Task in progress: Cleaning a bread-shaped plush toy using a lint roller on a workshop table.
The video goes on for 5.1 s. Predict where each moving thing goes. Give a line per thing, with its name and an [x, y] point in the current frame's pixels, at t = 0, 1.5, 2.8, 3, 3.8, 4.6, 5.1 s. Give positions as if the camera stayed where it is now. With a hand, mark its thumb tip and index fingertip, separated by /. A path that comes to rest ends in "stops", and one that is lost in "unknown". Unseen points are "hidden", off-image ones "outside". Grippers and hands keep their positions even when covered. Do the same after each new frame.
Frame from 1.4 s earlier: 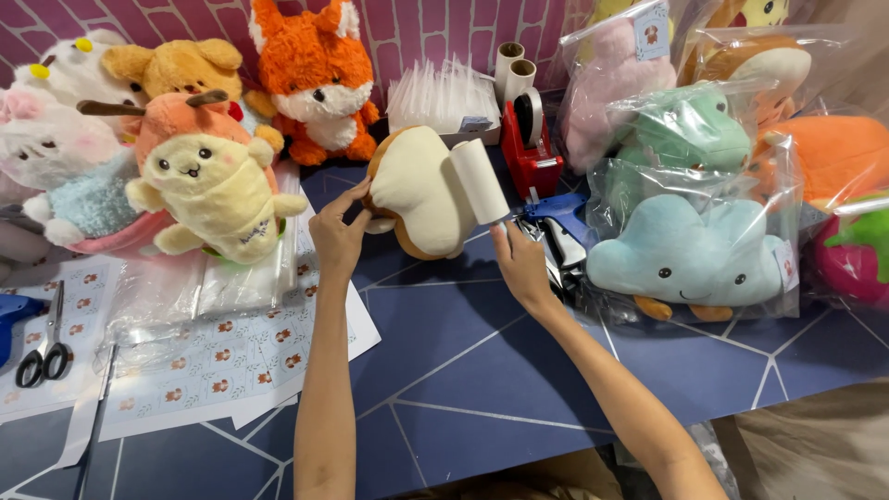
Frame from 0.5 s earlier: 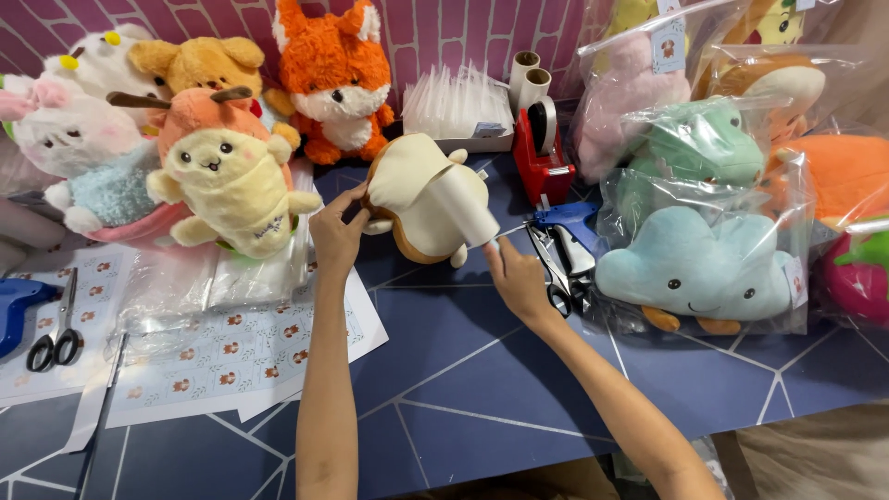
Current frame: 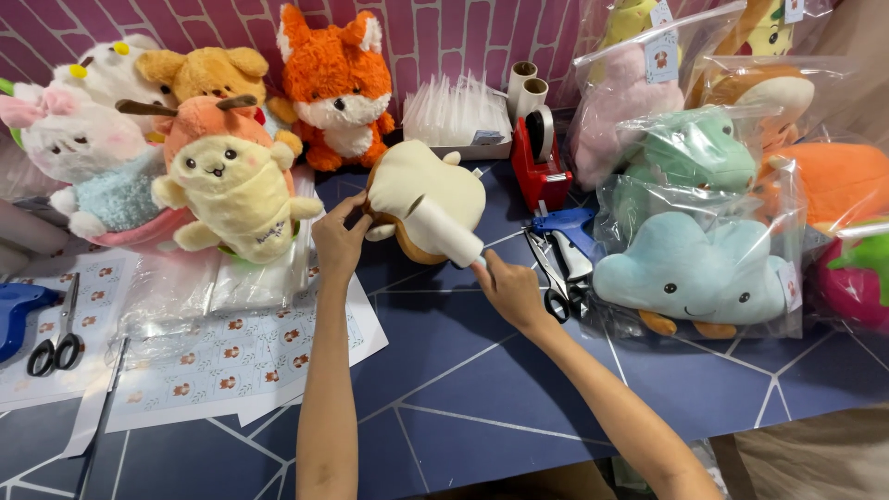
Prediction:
bread-shaped plush toy: [424, 200] [419, 203] [425, 232] [426, 233] [431, 225] [433, 210] [442, 207]
white lint roller with handle: [450, 237] [466, 221] [482, 212] [476, 218] [479, 220] [478, 232] [468, 243]
left hand: [370, 216]/[368, 197] [367, 214]/[364, 198] [367, 217]/[370, 206] [372, 215]/[373, 192] [446, 276]/[396, 229] [453, 259]/[409, 220] [438, 263]/[412, 221]
right hand: [472, 265]/[486, 265] [482, 253]/[489, 256] [502, 244]/[505, 264] [492, 250]/[498, 261] [496, 257]/[503, 267] [491, 265]/[502, 275] [484, 274]/[494, 283]

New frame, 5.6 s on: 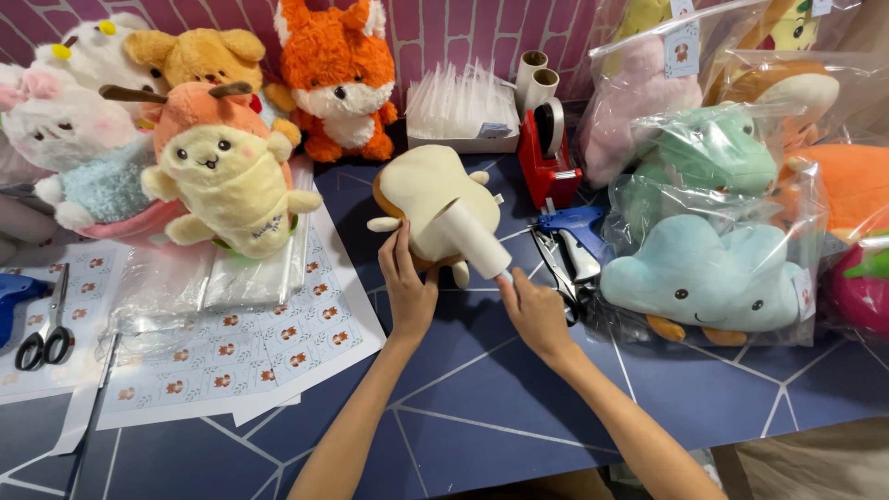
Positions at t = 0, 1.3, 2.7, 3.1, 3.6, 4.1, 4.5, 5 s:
bread-shaped plush toy: [433, 204] [420, 203] [417, 203] [428, 205] [426, 208] [423, 211] [417, 213] [397, 214]
white lint roller with handle: [481, 247] [478, 253] [501, 229] [507, 220] [495, 216] [495, 207] [499, 208] [546, 184]
left hand: [434, 264]/[407, 220] [425, 260]/[400, 224] [423, 259]/[401, 226] [430, 262]/[408, 226] [430, 265]/[408, 230] [427, 266]/[402, 231] [418, 267]/[399, 227] [437, 247]/[452, 231]
right hand: [497, 282]/[510, 277] [499, 285]/[513, 275] [516, 264]/[518, 293] [519, 256]/[521, 279] [503, 253]/[506, 274] [506, 242]/[504, 269] [508, 242]/[507, 268] [549, 226]/[537, 254]

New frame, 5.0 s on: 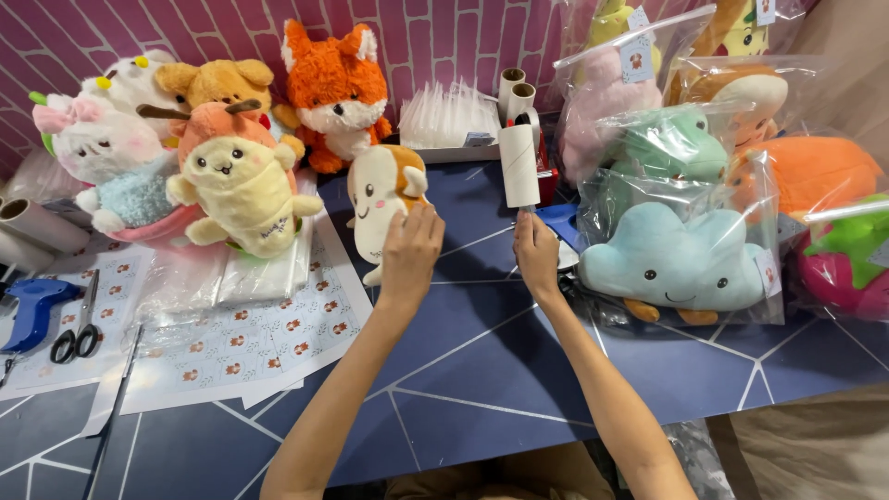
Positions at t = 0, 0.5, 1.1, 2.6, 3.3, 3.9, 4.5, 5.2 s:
bread-shaped plush toy: [388, 206] [426, 200] [427, 202] [434, 194] stops
white lint roller with handle: [521, 176] [542, 172] [507, 186] [427, 237] [480, 197] [439, 222] [468, 201] [474, 196]
left hand: [424, 235]/[437, 219] [455, 220]/[470, 200] [424, 248]/[387, 199] [427, 250]/[398, 224] [430, 252]/[409, 224] stops
right hand: [526, 214]/[517, 240] [543, 211]/[529, 236] [515, 218]/[509, 245] [448, 266]/[456, 266] [486, 235]/[487, 226] [457, 252]/[466, 253] [477, 239]/[480, 235] [482, 234]/[479, 241]

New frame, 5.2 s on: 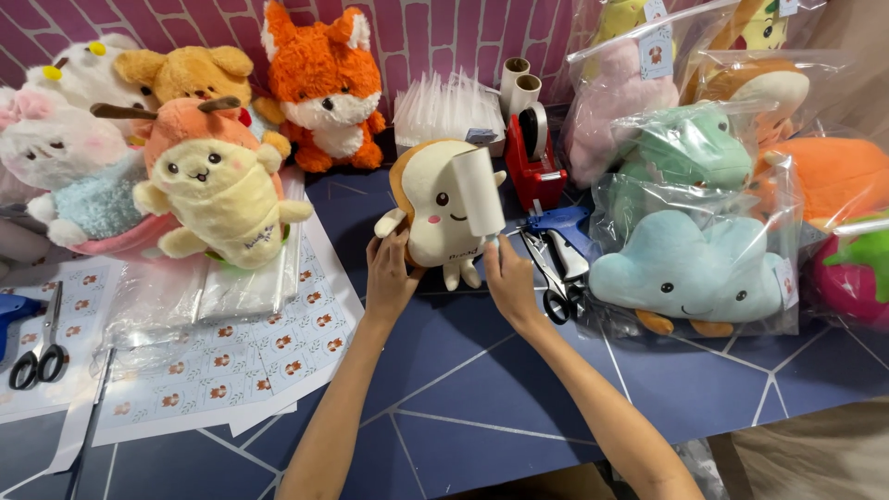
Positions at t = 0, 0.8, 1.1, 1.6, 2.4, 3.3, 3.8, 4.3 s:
white lint roller with handle: [481, 203] [486, 199] [453, 220] [451, 223] [490, 201] [495, 197] [476, 187] [463, 183]
left hand: [432, 262]/[410, 230] [429, 262]/[410, 231] [431, 262]/[414, 231] [430, 262]/[413, 231] [432, 256]/[414, 230] [425, 253]/[407, 235] [420, 250]/[405, 233] [410, 245]/[403, 232]
right hand: [489, 245]/[485, 251] [497, 240]/[490, 244] [472, 255]/[476, 259] [470, 255]/[475, 260] [495, 241]/[490, 238] [503, 236]/[496, 234] [486, 227]/[481, 248] [478, 218]/[481, 244]

